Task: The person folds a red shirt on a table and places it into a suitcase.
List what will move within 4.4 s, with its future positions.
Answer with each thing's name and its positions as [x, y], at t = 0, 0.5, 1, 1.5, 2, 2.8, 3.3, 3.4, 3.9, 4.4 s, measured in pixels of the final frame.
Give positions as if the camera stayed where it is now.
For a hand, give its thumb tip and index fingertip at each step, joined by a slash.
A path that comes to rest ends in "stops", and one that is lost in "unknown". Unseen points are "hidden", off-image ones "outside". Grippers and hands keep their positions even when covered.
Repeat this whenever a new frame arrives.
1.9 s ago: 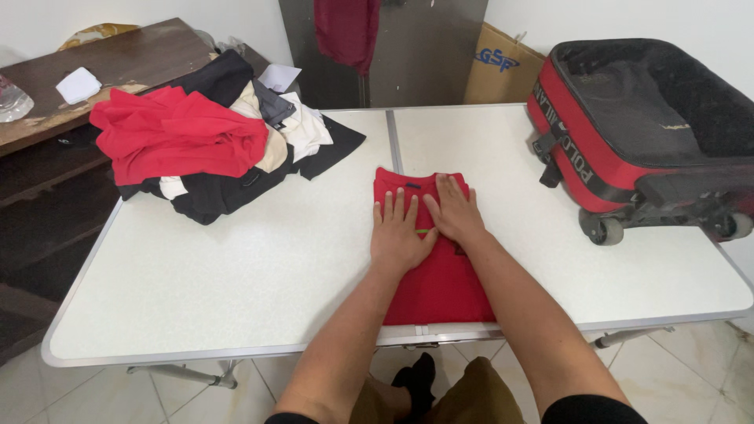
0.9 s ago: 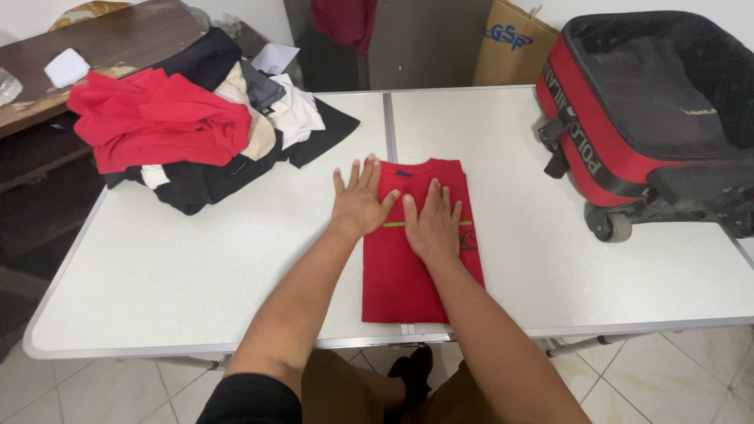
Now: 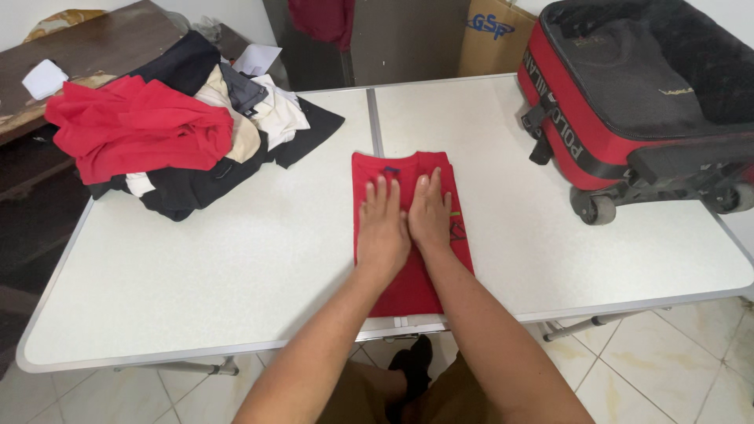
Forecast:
folded red T-shirt with green stripe: [411, 231] [411, 231] [411, 231] [411, 231] [411, 231] [411, 241] [400, 255] stops
left hand: [399, 211]/[389, 181] [401, 245]/[395, 208] [408, 239]/[396, 210] [394, 245]/[368, 212] [443, 302]/[413, 256] [338, 265]/[328, 222] [367, 282]/[343, 248] [367, 283]/[342, 249] [348, 258]/[334, 235] [319, 219]/[310, 219]
right hand: [423, 180]/[438, 169] [389, 226]/[397, 193] [441, 268]/[459, 236] [425, 279]/[441, 240] [426, 278]/[439, 239] [422, 294]/[435, 260] [358, 266]/[359, 232] [373, 263]/[378, 225] [462, 204]/[467, 195] [462, 176]/[470, 185]

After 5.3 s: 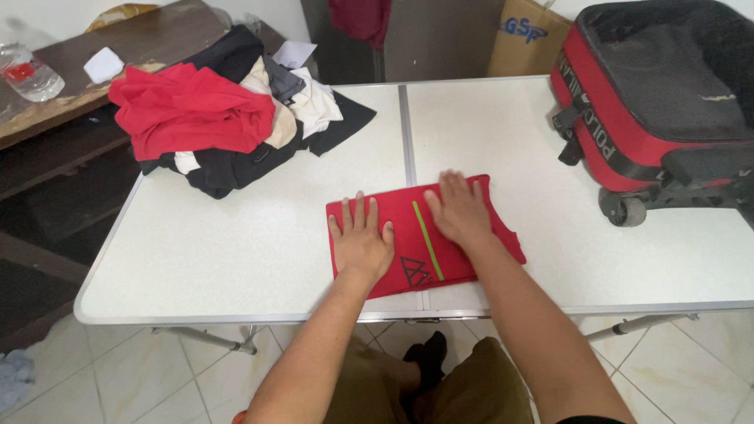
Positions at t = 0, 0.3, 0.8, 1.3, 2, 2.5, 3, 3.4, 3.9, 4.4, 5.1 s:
folded red T-shirt with green stripe: [421, 239] [421, 239] [421, 239] [421, 239] [418, 238] [400, 246] [393, 257] [432, 267] [428, 267] [434, 257] [434, 242]
left hand: [388, 223]/[369, 198] [386, 223]/[367, 199] [396, 261]/[365, 224] [366, 259]/[343, 228] [378, 246]/[350, 215] [374, 254]/[341, 225] [417, 257]/[389, 224] [431, 212]/[424, 185] [421, 216]/[417, 185] [439, 253]/[409, 216] [461, 314]/[423, 246]
right hand: [421, 197]/[438, 173] [455, 186]/[476, 166] [442, 249]/[455, 210] [472, 242]/[482, 205] [461, 216]/[489, 186] [464, 218]/[484, 187] [461, 210]/[475, 177] [429, 232]/[456, 199] [434, 234]/[459, 201] [483, 210]/[509, 185] [450, 237]/[470, 203]

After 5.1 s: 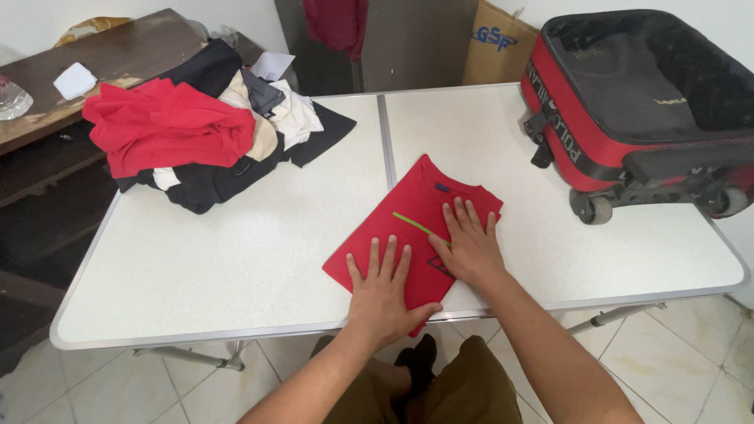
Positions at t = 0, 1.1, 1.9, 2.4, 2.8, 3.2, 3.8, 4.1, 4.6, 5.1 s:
folded red T-shirt with green stripe: [415, 243] [420, 228] stops
left hand: [441, 310]/[405, 246] [371, 266]/[346, 233] [339, 248]/[324, 263] [337, 252]/[320, 262] [336, 254]/[321, 264] [331, 254]/[318, 254] [373, 221]/[344, 192] [377, 225]/[344, 194] stops
right hand: [431, 237]/[449, 204] [395, 261]/[402, 225] [344, 173]/[354, 173] [339, 174]/[345, 178] [336, 171]/[344, 173] [339, 159]/[342, 159] [332, 173]/[341, 153] [330, 170]/[343, 146] stops

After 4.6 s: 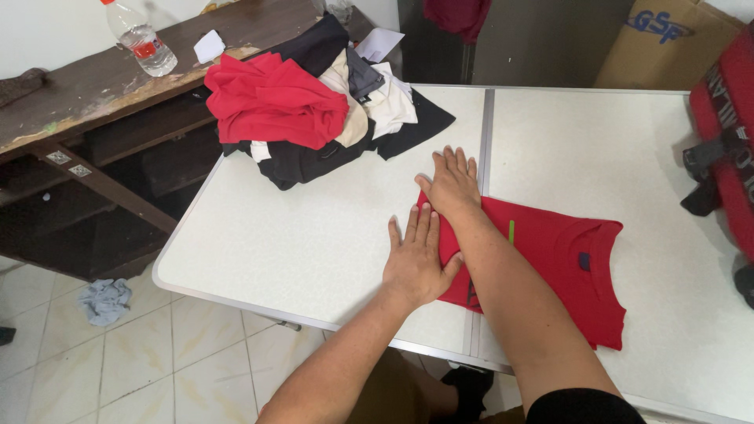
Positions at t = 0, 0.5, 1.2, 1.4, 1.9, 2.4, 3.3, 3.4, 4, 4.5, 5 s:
folded red T-shirt with green stripe: [509, 260] [509, 260] [509, 260] [509, 260] [509, 260] [509, 260] [509, 260] [509, 260] [509, 260] [495, 257] [492, 273]
left hand: [462, 255]/[430, 212] [461, 261]/[428, 217] [458, 262]/[427, 219] [459, 262]/[427, 219] [449, 258]/[438, 217] [450, 230]/[444, 200] [465, 234]/[445, 200] [465, 234]/[444, 201] [457, 233]/[439, 201] [446, 246]/[419, 214] [494, 363]/[487, 300]
right hand: [417, 177]/[436, 152] [416, 176]/[435, 152] [417, 175]/[435, 153] [420, 173]/[437, 153] [424, 216]/[442, 194] [452, 225]/[470, 201] [510, 227]/[553, 204] [513, 230]/[558, 204] [553, 241]/[590, 214] [577, 287]/[597, 248] [536, 314]/[568, 275]

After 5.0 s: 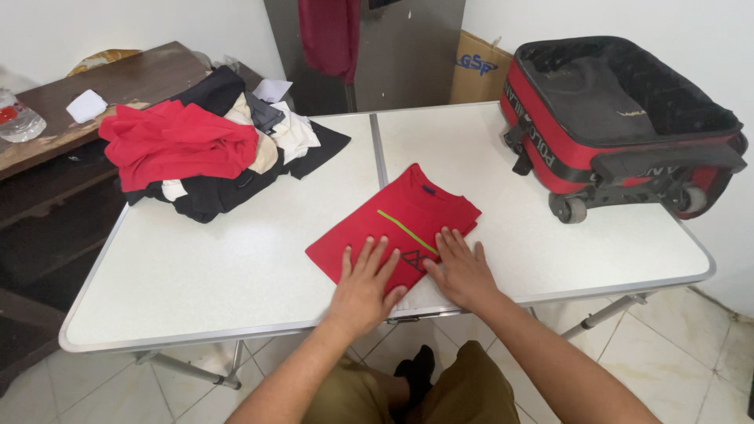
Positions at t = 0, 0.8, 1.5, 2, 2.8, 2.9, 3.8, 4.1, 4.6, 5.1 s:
folded red T-shirt with green stripe: [395, 236] [428, 248] [433, 245] [436, 223] [437, 184] [441, 187] [533, 104] [585, 76] [592, 97] [573, 131]
left hand: [405, 288]/[392, 246] [447, 276]/[431, 238] [396, 236]/[378, 237] [399, 211]/[382, 209] [407, 153]/[390, 149] [408, 156]/[387, 154] [485, 80]/[472, 70] [537, 70]/[520, 52] [549, 90]/[529, 65] [549, 120]/[520, 90]
right hand: [431, 258]/[446, 228] [443, 233]/[456, 209] [458, 231]/[483, 232] [464, 208]/[482, 211] [469, 163]/[483, 166] [470, 166]/[485, 169] [570, 79]/[560, 74] [622, 44]/[611, 42] [612, 82]/[604, 78] [587, 126]/[585, 120]

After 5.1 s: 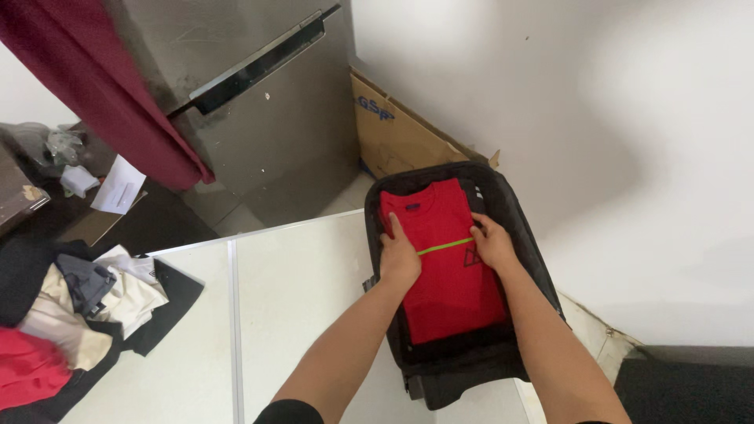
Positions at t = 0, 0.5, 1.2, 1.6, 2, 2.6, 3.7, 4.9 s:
left hand: [415, 253]/[385, 211] [423, 227]/[394, 205] [418, 230]/[391, 205] [437, 242]/[407, 208] [451, 277]/[430, 234] [487, 277]/[479, 240] [469, 285]/[464, 248] [470, 286]/[462, 248]
right hand: [471, 227]/[472, 213] [439, 222]/[451, 194] [441, 214]/[456, 188] [439, 233]/[453, 200] [449, 261]/[460, 229] [490, 304]/[503, 290] [415, 319]/[409, 295] [424, 346]/[417, 338]

